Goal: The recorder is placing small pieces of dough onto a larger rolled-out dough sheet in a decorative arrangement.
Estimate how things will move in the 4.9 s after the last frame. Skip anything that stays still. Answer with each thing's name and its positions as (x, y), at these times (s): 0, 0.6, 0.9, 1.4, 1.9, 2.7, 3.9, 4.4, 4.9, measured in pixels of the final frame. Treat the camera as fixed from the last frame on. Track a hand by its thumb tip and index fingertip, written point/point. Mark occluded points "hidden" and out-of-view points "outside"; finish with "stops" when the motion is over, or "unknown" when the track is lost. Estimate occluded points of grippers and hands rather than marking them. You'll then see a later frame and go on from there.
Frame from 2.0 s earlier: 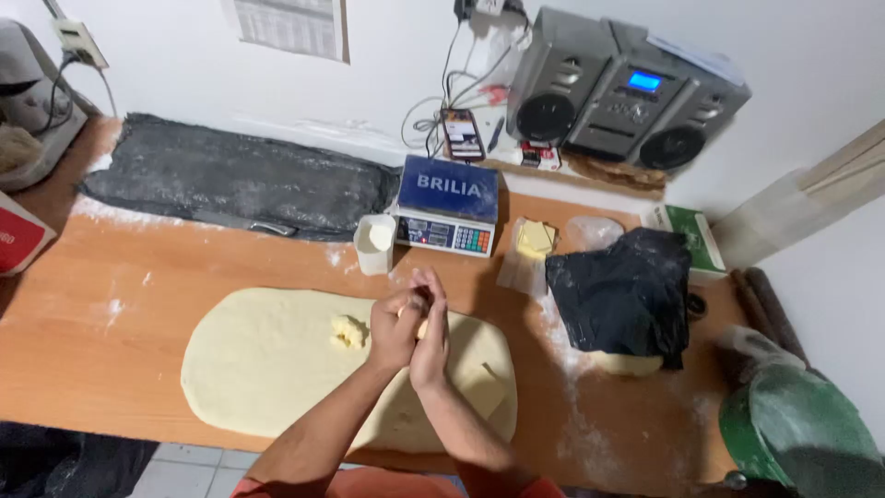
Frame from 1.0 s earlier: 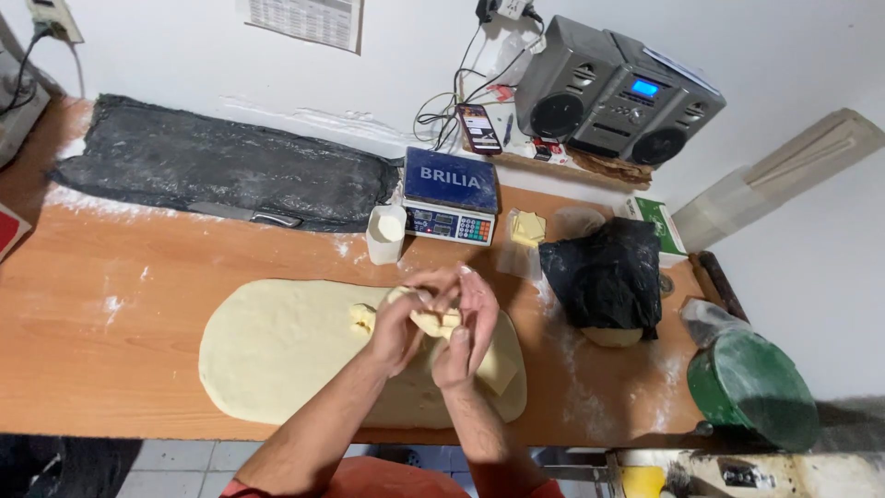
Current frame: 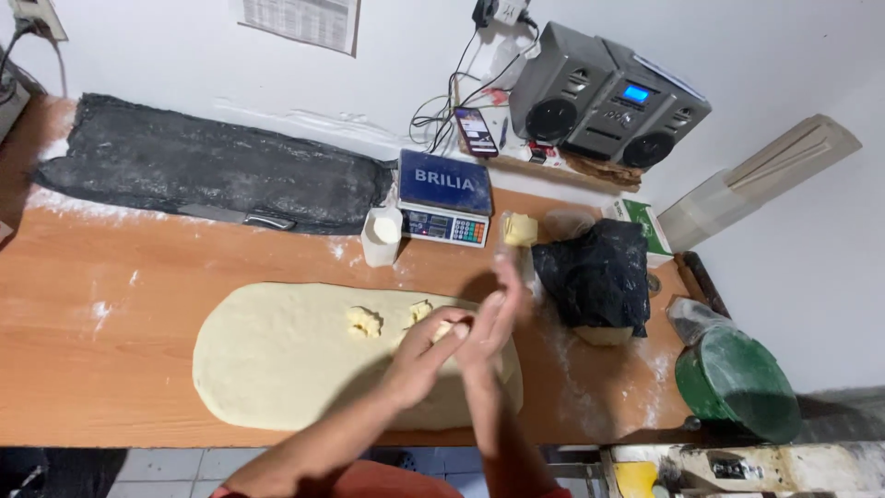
kneaded butter lump: (445, 332) (485, 353) (461, 354) (485, 302) (439, 330) (425, 322) (451, 354) (431, 379) (453, 327)
left hand: (462, 330)/(469, 321) (500, 342)/(524, 316) (489, 331)/(495, 342) (478, 279)/(502, 292) (460, 291)/(481, 303) (450, 324)/(425, 275) (448, 324)/(471, 320) (437, 333)/(443, 347) (477, 348)/(473, 341)
right hand: (501, 294)/(500, 259) (555, 305)/(542, 268) (544, 295)/(532, 269) (522, 303)/(524, 277) (479, 304)/(477, 313) (455, 290)/(419, 297) (478, 317)/(465, 329) (488, 341)/(477, 326) (486, 394)/(504, 354)

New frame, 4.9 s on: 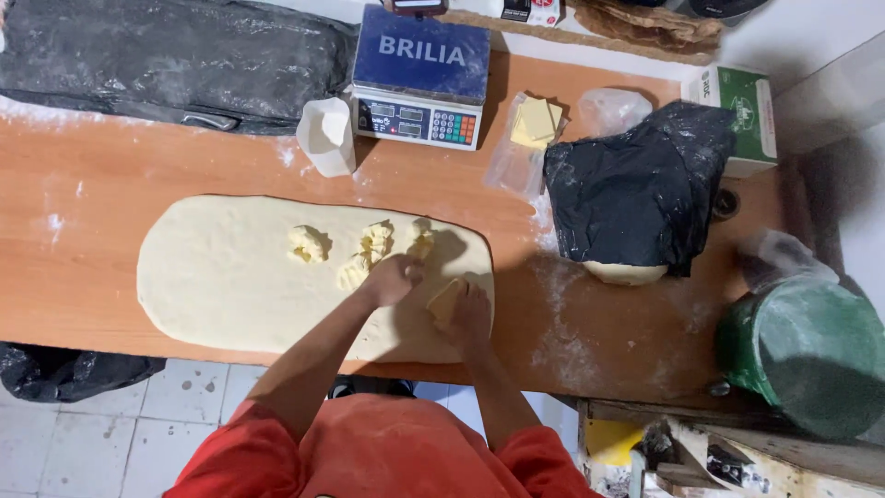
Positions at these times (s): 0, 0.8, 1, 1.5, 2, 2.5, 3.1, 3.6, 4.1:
pale yellow butter piece: (445, 300) (440, 302) (436, 305) (411, 304) (265, 255) (302, 284) (332, 253) (377, 245) (367, 241)
left hand: (421, 277)/(424, 267) (364, 325)/(367, 320) (336, 325)/(339, 321) (293, 330)/(303, 316) (265, 260)/(266, 249) (278, 311)/(278, 256) (316, 251)/(323, 256) (349, 231)/(366, 218) (301, 233)/(344, 189)
right hand: (437, 323)/(462, 281) (439, 307)/(445, 283) (434, 310)/(440, 292) (404, 316)/(405, 296) (243, 328)/(247, 274) (258, 281)/(272, 249) (359, 255)/(340, 237) (380, 251)/(374, 238) (377, 229)/(370, 230)

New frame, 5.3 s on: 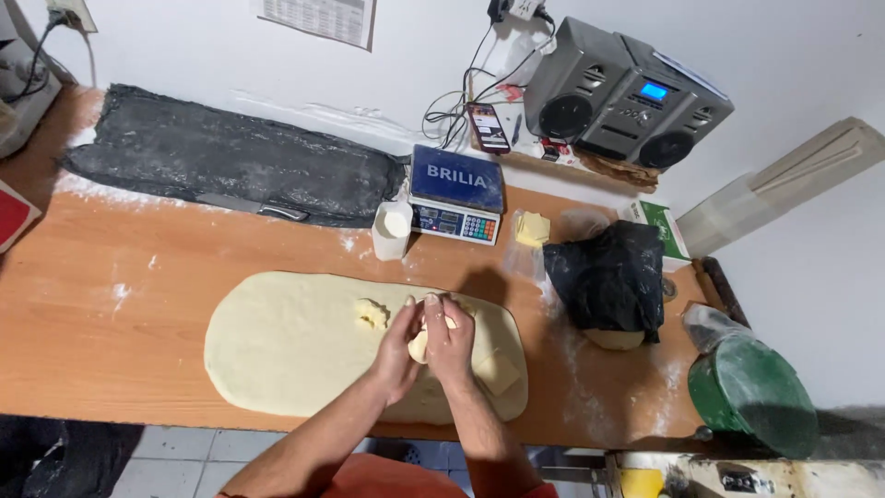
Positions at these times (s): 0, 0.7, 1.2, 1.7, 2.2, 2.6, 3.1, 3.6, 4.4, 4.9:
pale yellow butter piece: (423, 342) (479, 303) (500, 306) (507, 298) (441, 311) (435, 321) (437, 315) (457, 319) (528, 300) (511, 296)
left hand: (408, 302)/(440, 305) (471, 275)/(482, 271) (489, 297)/(496, 300) (498, 272)/(510, 258) (414, 273)/(424, 277) (427, 311)/(436, 292) (420, 302)/(443, 299) (443, 286)/(473, 289) (507, 264)/(524, 263) (498, 267)/(506, 285)
right hand: (431, 305)/(419, 318) (493, 286)/(479, 290) (533, 285)/(525, 271) (521, 266)/(521, 242) (456, 309)/(441, 294) (478, 286)/(458, 296) (446, 299)/(438, 292) (469, 286)/(477, 267) (542, 276)/(534, 279) (527, 280)/(536, 259)

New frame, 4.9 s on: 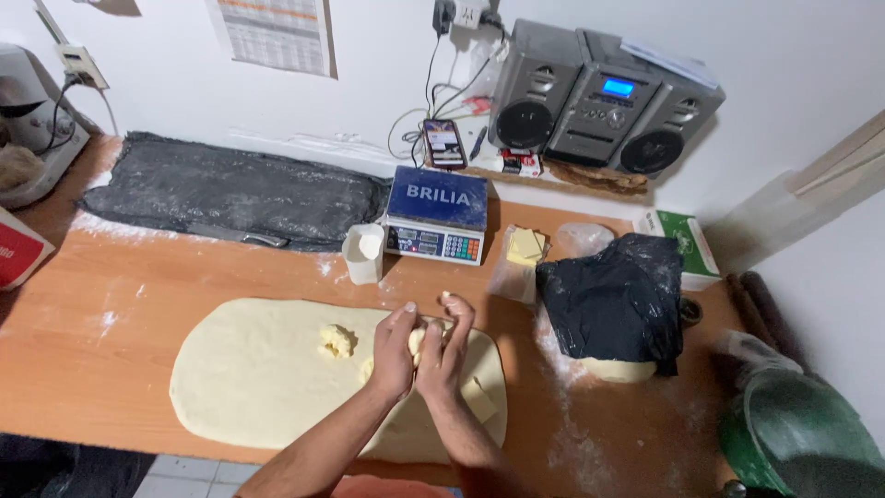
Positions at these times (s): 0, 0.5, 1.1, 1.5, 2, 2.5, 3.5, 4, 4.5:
pale yellow butter piece: (419, 342) (378, 346) (354, 353) (356, 381) (383, 360) (372, 421) (436, 350) stops
pale yellow butter piece: (477, 401) (477, 401) (477, 401) (477, 401) (477, 401) (446, 421) (399, 382) (355, 342) (374, 335)
left hand: (408, 309)/(421, 328) (328, 310)/(366, 304) (308, 341)/(337, 336) (291, 327)/(331, 326) (344, 339)/(392, 346) (368, 375)/(382, 383) (365, 328)/(403, 332) (303, 290)/(306, 300) (328, 307)/(332, 308)
right hand: (434, 323)/(447, 299) (350, 331)/(353, 317) (252, 366)/(282, 317) (246, 393)/(269, 360) (324, 363)/(342, 327) (429, 398)/(457, 369) (388, 366)/(384, 354) (296, 344)/(303, 318) (332, 337)/(332, 336)

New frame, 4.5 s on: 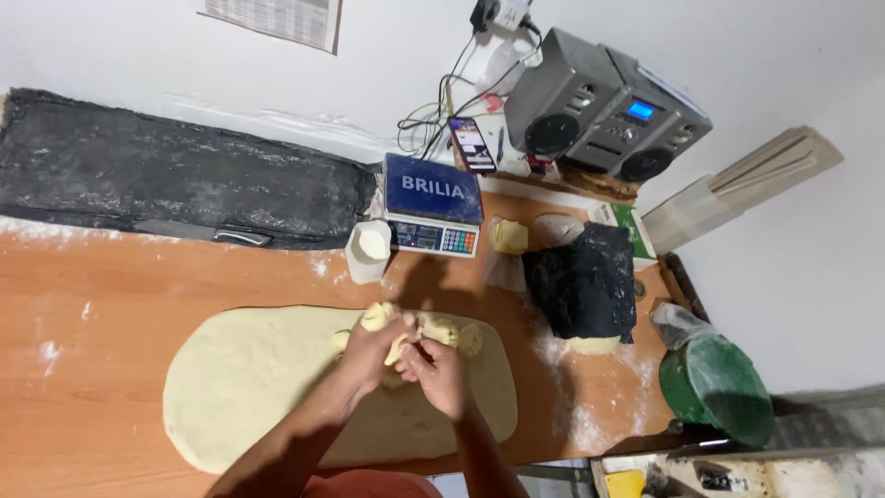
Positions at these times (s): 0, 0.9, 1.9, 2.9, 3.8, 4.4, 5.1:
pale yellow butter piece: (384, 329) (473, 357) (446, 337) (424, 363) (472, 335) (469, 347) (404, 362)
left hand: (408, 327)/(408, 325) (532, 353)/(526, 350) (420, 301)/(438, 285) (419, 332)/(447, 338) (470, 311)/(488, 319) (449, 338)/(455, 336) (376, 317)/(426, 319)
right hand: (407, 356)/(401, 353) (499, 341)/(482, 311) (443, 333)/(451, 310) (430, 370)/(432, 350) (488, 349)/(499, 317) (497, 317)/(490, 343) (388, 365)/(401, 349)

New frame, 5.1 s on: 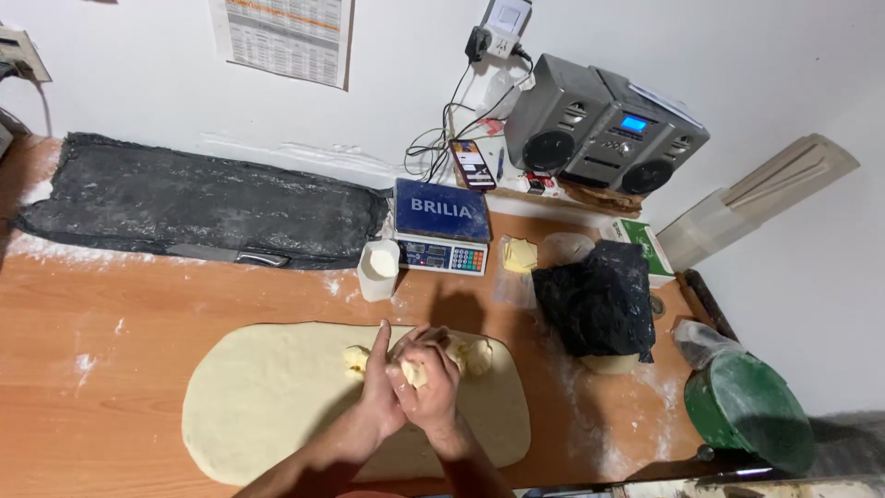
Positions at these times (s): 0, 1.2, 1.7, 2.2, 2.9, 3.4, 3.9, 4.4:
pale yellow butter piece: (412, 372) (499, 359) (454, 358) (461, 351) (444, 351) (471, 370) (463, 354) (468, 348)
left hand: (382, 325)/(431, 327) (498, 366)/(492, 348) (446, 333)/(456, 352) (465, 361)/(451, 329) (428, 319)/(435, 319) (444, 325)/(454, 320) (452, 321)/(457, 326) (449, 325)/(463, 326)
right hand: (392, 370)/(405, 355) (497, 366)/(516, 320) (502, 355)/(508, 321) (469, 332)/(467, 304) (467, 335)/(440, 311) (485, 338)/(472, 356) (465, 372)/(468, 354) (468, 356)/(475, 322)

